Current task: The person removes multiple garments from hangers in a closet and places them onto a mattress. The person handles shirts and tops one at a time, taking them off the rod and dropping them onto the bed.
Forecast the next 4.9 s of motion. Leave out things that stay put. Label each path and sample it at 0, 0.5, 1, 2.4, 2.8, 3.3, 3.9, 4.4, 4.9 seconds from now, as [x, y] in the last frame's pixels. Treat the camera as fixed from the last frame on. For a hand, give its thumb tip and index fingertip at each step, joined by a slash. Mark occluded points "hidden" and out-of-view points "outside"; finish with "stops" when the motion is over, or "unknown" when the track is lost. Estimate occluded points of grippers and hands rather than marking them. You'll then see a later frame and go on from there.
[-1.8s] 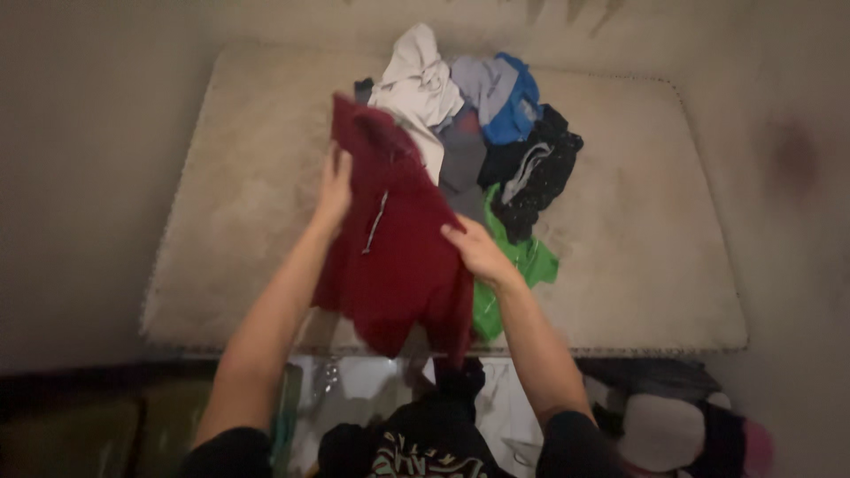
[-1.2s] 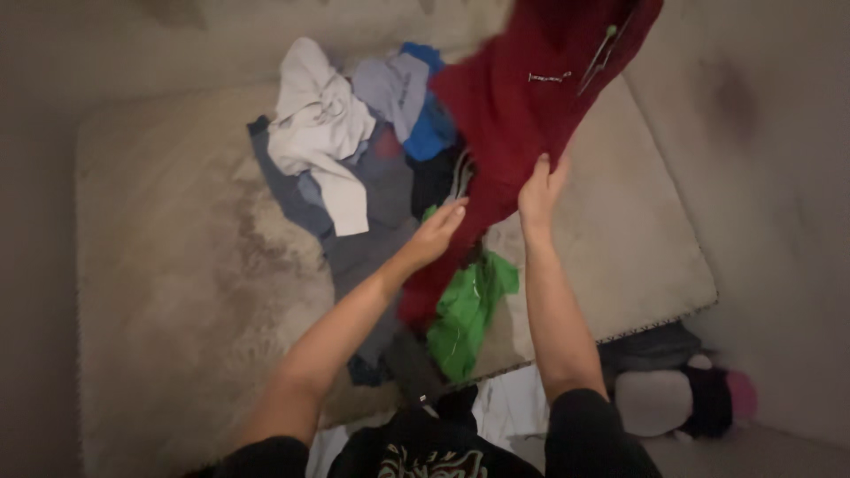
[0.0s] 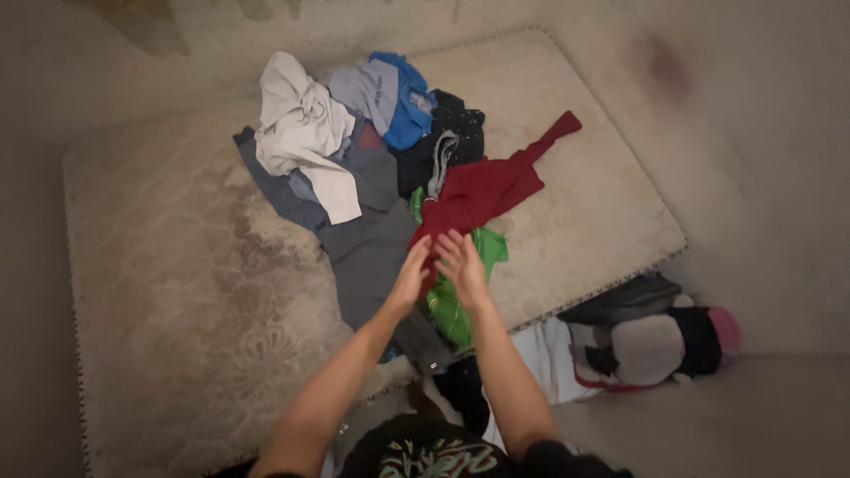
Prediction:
left hand: [421, 250]/[427, 239] [509, 361]/[519, 345] outside outside outside outside outside outside [458, 414]/[450, 388]
right hand: [470, 238]/[451, 232] [580, 391]/[552, 363] outside outside outside outside outside outside outside

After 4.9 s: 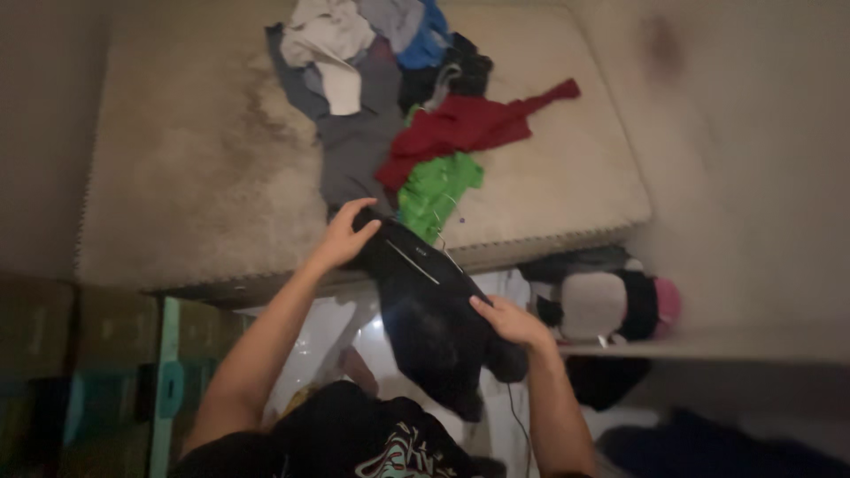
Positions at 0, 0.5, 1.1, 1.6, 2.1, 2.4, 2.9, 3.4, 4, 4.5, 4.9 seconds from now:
black top: [432, 312] [398, 168] [380, 44] [356, 81] stops
blue dotted shirt: [704, 449] [704, 449] [704, 449] [704, 449] [704, 449] [704, 449] [704, 449] [704, 449] [740, 404] [748, 397] [743, 403]
left hand: [376, 227]/[372, 205] [382, 176]/[376, 154] [341, 110]/[342, 111] [403, 243]/[405, 243] [425, 221]/[440, 209] [491, 304]/[509, 289] [633, 406]/[641, 399] [771, 461]/[764, 453] [794, 409]/[776, 402] [763, 385]/[751, 388] [766, 426]/[758, 398]
right hand: [473, 302]/[465, 315] [429, 154]/[426, 174] [386, 129]/[395, 130] [426, 288]/[424, 303] [491, 241]/[488, 209] [551, 334]/[522, 306] [680, 469]/[682, 459] outside [797, 426]/[828, 442] [794, 417]/[794, 415] [744, 399]/[755, 396]

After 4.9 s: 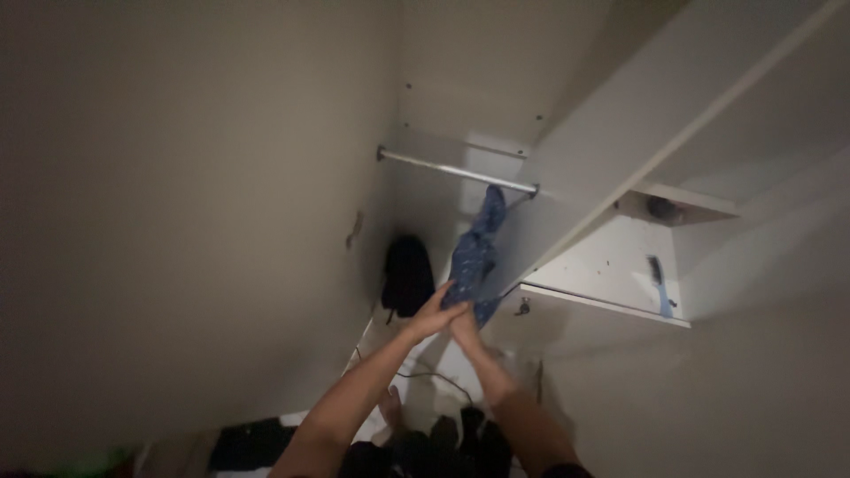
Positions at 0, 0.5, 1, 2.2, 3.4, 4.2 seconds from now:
blue dotted shirt: [475, 259] [394, 403] outside outside outside outside
left hand: [464, 305]/[451, 283] [358, 423]/[374, 405] outside outside outside outside
right hand: [446, 296]/[450, 281] [410, 424]/[420, 414] outside outside outside outside

